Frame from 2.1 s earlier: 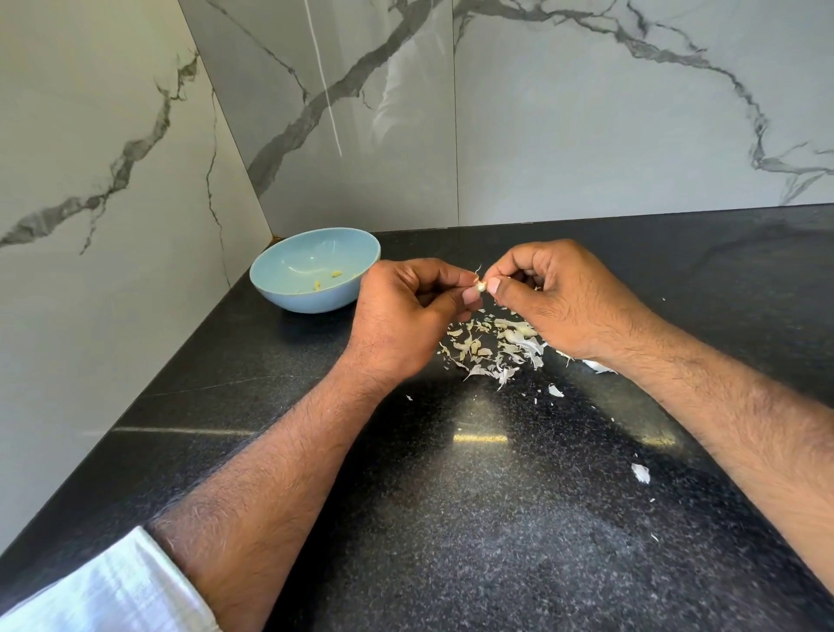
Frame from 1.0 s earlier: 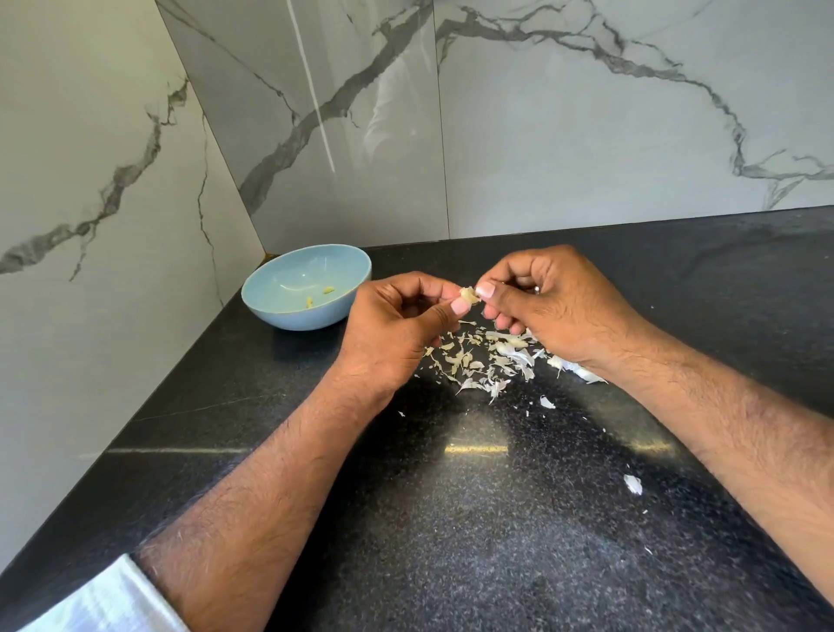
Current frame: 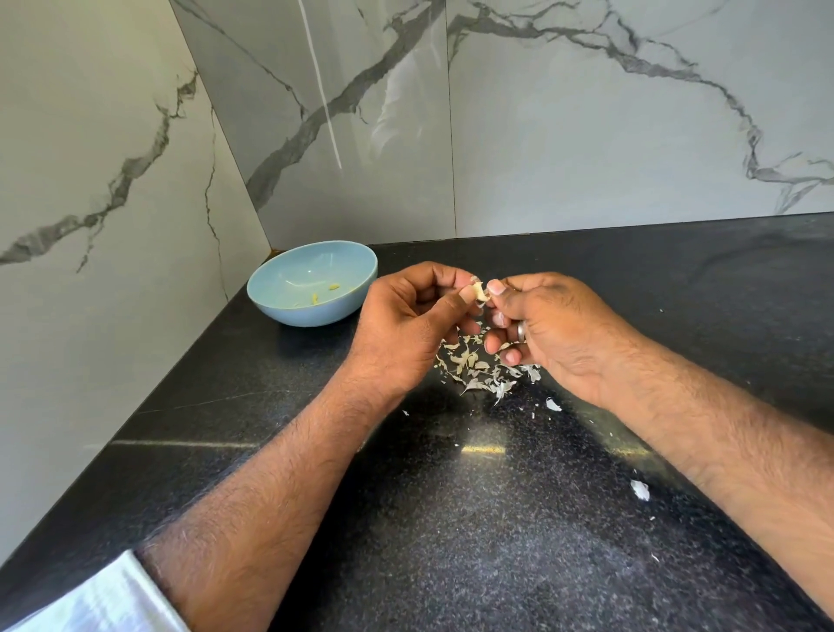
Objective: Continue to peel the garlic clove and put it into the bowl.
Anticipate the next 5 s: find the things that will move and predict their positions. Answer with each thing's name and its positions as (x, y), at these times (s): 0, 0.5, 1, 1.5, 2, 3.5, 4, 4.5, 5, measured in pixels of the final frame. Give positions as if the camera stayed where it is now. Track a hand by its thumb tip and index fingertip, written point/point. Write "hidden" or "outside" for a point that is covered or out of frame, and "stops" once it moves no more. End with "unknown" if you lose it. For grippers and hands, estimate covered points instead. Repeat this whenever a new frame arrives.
garlic clove: (480, 291) (469, 286) (477, 292) (473, 295) (473, 298) (447, 278) (468, 296) stops
left hand: (465, 295)/(469, 292) (463, 298)/(461, 281) (468, 298)/(469, 285) (471, 300)/(462, 283) (469, 301)/(457, 284) (443, 285)/(436, 273) (462, 306)/(459, 282) (469, 311)/(463, 291) (465, 308)/(473, 283)
right hand: (490, 292)/(478, 313) (481, 295)/(475, 296) (480, 293)/(477, 307) (479, 294)/(471, 305) (481, 303)/(483, 312) (489, 313)/(514, 336) (483, 290)/(481, 278) (480, 292)/(477, 293) (480, 289)/(484, 298)

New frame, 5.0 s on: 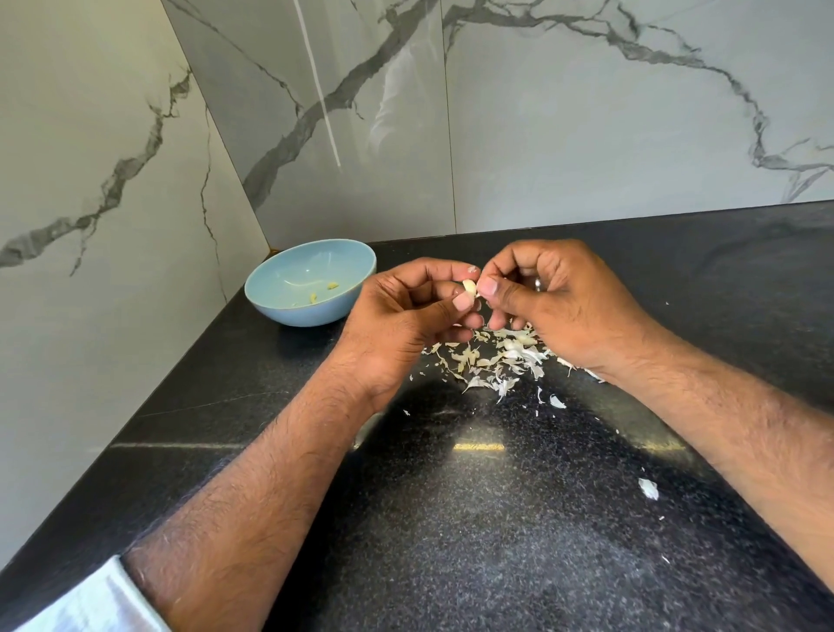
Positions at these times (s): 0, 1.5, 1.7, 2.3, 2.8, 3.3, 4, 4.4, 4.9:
garlic clove: (469, 288) (473, 289) (483, 290) (477, 296) (485, 293) (484, 291) (481, 302) (474, 297) (459, 287)
left hand: (465, 305)/(473, 279) (465, 298)/(443, 273) (467, 298)/(435, 273) (464, 305)/(432, 276) (440, 307)/(450, 303) (463, 295)/(429, 316) (480, 312)/(470, 300) (460, 295)/(458, 302) (444, 287)/(447, 292)
right hand: (480, 285)/(484, 294) (480, 283)/(476, 279) (487, 283)/(482, 284) (488, 300)/(479, 288) (493, 297)/(483, 287) (497, 298)/(494, 282) (485, 307)/(492, 284) (486, 300)/(496, 276) (481, 305)/(480, 290)

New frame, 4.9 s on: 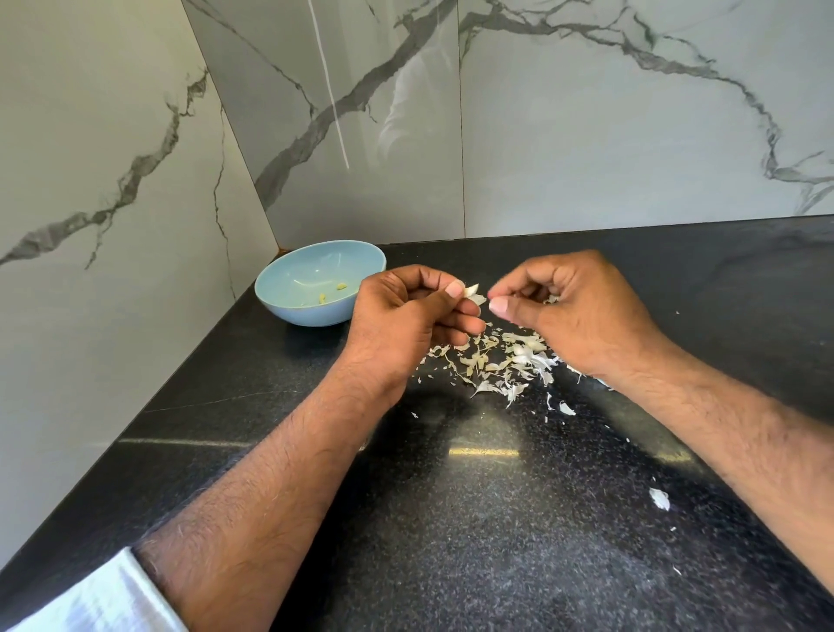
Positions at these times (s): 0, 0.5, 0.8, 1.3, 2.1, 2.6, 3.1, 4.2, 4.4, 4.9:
garlic clove: (470, 291) (483, 286) (484, 286) (487, 291) (486, 287) (491, 291) (490, 290) (492, 287) (490, 287) (492, 294)
left hand: (456, 290)/(458, 296) (469, 291)/(476, 292) (477, 299)/(474, 296) (475, 303)/(477, 298) (477, 301)/(480, 291) (483, 302)/(480, 298) (485, 300)/(481, 295) (482, 300)/(485, 294) stops
right hand: (492, 309)/(492, 294) (492, 284)/(489, 287) (492, 289)/(488, 294) (498, 292)/(493, 299) (506, 276)/(499, 281) (494, 290)/(492, 298) (499, 293)/(493, 301) (502, 285)/(499, 289) (500, 294)/(499, 292) (500, 296)/(501, 301)

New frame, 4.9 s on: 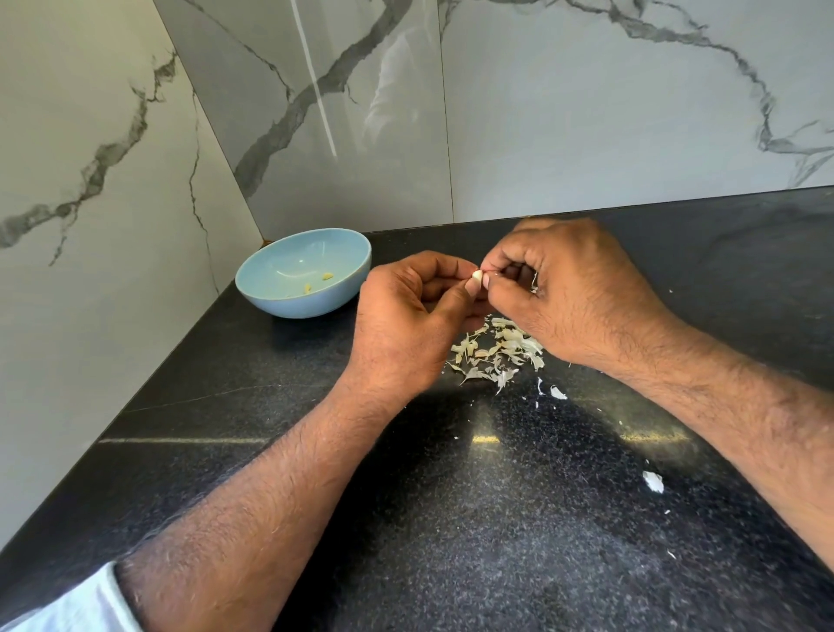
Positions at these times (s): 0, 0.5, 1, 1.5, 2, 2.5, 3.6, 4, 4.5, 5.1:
garlic clove: (478, 278) (477, 279) (480, 277) (476, 278) (477, 280) (480, 296) (476, 274) (480, 276) (482, 273) (457, 250)
left hand: (470, 286)/(474, 281) (464, 287)/(475, 283) (476, 296)/(483, 289) (473, 298)/(477, 278) (473, 296)/(466, 285) (468, 301)/(478, 296) (473, 284)/(469, 280) (472, 281)/(474, 274) (472, 286)/(474, 280) (444, 270)/(455, 258)
right hand: (486, 279)/(487, 284) (487, 285)/(485, 288) (486, 279)/(483, 281) (505, 293)/(498, 265) (483, 280)/(483, 287) (491, 297)/(489, 308) (485, 272)/(479, 275) (483, 270)/(476, 280) (487, 271)/(481, 284) (501, 235)/(507, 289)

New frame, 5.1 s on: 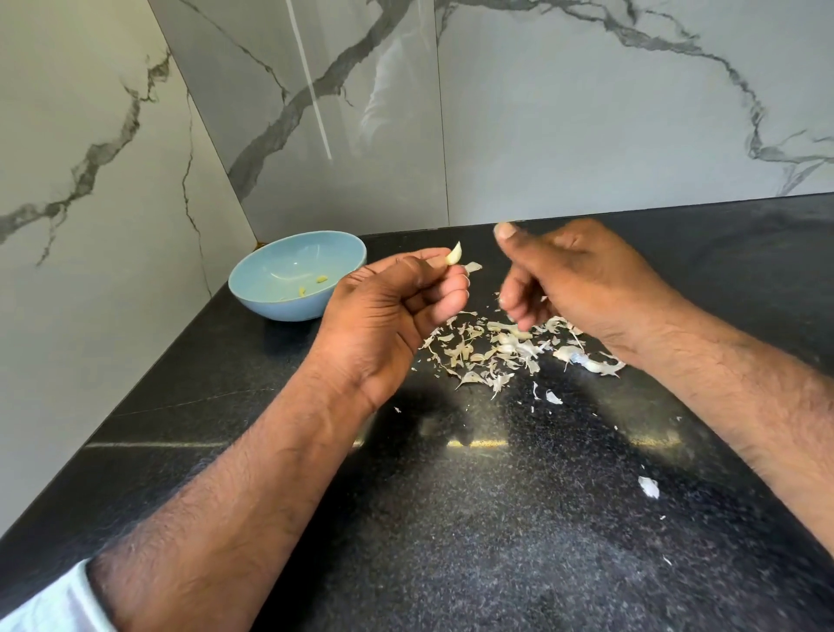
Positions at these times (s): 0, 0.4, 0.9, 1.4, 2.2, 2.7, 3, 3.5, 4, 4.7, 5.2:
garlic clove: (453, 254) (471, 272) (470, 264) (472, 260) (463, 265) (475, 274) (480, 272) (475, 274) (474, 264) hidden hidden
left hand: (439, 274)/(451, 262) (450, 285)/(465, 278) (455, 278)/(456, 265) (453, 271)/(461, 268) (457, 281)/(454, 271) (465, 289)/(469, 276) (460, 285)/(473, 272) (473, 288)/(463, 274) (462, 283)/(456, 267) (429, 276)/(421, 255) (390, 254)/(389, 259)
right hand: (497, 239)/(503, 293) (486, 262)/(475, 248) (487, 260)/(477, 254) (488, 255)/(478, 260) (481, 264)/(476, 268) (485, 271)/(483, 278) (486, 276)/(485, 284) (489, 274)/(486, 285) (529, 272)/(521, 254) (491, 272)/(502, 268) (477, 286)/(471, 291)

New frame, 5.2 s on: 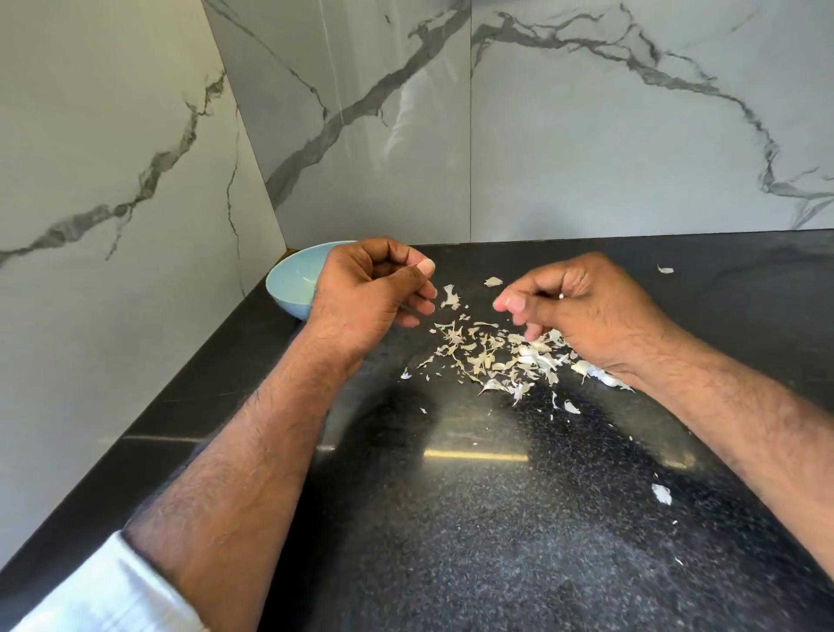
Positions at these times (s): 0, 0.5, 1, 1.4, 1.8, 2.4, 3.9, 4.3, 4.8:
left hand: (425, 265)/(423, 270) (318, 251)/(318, 258) (276, 243)/(281, 254) (322, 252)/(321, 262) (445, 314)/(459, 324) (513, 286)/(472, 308) (473, 299)/(462, 303) (402, 281)/(393, 292) (416, 286)/(409, 300)
right hand: (505, 300)/(499, 304) (429, 284)/(434, 285) (329, 214)/(369, 251) (398, 249)/(400, 261) (535, 293)/(520, 308) (562, 279)/(585, 294) (566, 326)/(565, 307) (451, 365)/(444, 382) (460, 367)/(452, 371)

